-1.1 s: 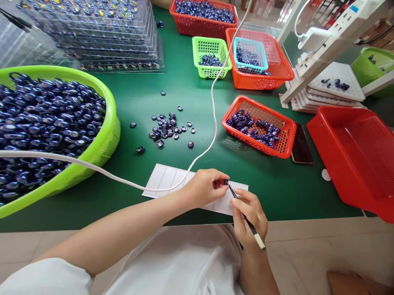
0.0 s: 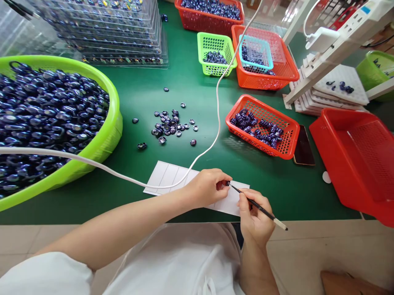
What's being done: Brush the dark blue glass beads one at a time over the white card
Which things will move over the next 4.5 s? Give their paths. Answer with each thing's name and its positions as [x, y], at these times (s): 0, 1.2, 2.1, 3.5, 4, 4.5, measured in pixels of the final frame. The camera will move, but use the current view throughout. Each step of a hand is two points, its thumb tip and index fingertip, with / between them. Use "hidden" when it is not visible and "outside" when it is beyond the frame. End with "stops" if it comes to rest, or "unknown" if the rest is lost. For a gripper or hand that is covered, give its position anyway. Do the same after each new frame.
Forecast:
thin black brush with cream end: [259, 207] [265, 208] [269, 203] [269, 201] [277, 205] [286, 209]
left hand: [226, 187]/[232, 183] [211, 166]/[219, 159] [265, 135]/[253, 118] [283, 124]/[282, 125] [260, 160]/[263, 159] [253, 187]/[257, 161]
right hand: [241, 197]/[244, 194] [248, 198]/[250, 194] [257, 196]/[255, 192] [258, 193]/[252, 187] unknown

